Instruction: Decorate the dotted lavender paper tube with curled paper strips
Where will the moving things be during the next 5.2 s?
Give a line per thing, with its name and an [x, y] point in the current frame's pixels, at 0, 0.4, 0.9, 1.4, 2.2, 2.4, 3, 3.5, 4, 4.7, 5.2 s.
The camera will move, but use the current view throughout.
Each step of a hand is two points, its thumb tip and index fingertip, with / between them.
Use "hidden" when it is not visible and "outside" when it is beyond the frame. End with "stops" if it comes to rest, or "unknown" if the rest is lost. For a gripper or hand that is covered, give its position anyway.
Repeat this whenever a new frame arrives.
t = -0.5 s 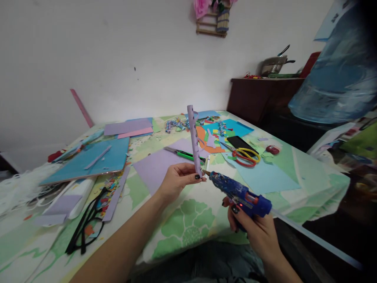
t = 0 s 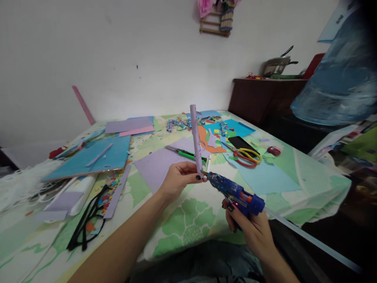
blue hot glue gun: [237, 195] [237, 195] [236, 195] [235, 195] [290, 180] [300, 178] [297, 185] stops
right hand: [230, 205]/[226, 217] [229, 205]/[225, 211] [228, 205]/[227, 214] [228, 206]/[225, 209] unknown

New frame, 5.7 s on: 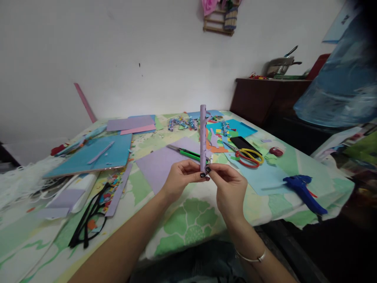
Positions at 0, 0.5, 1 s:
right hand: [210, 169]/[212, 166] [216, 168]/[218, 163] [206, 170]/[204, 162]

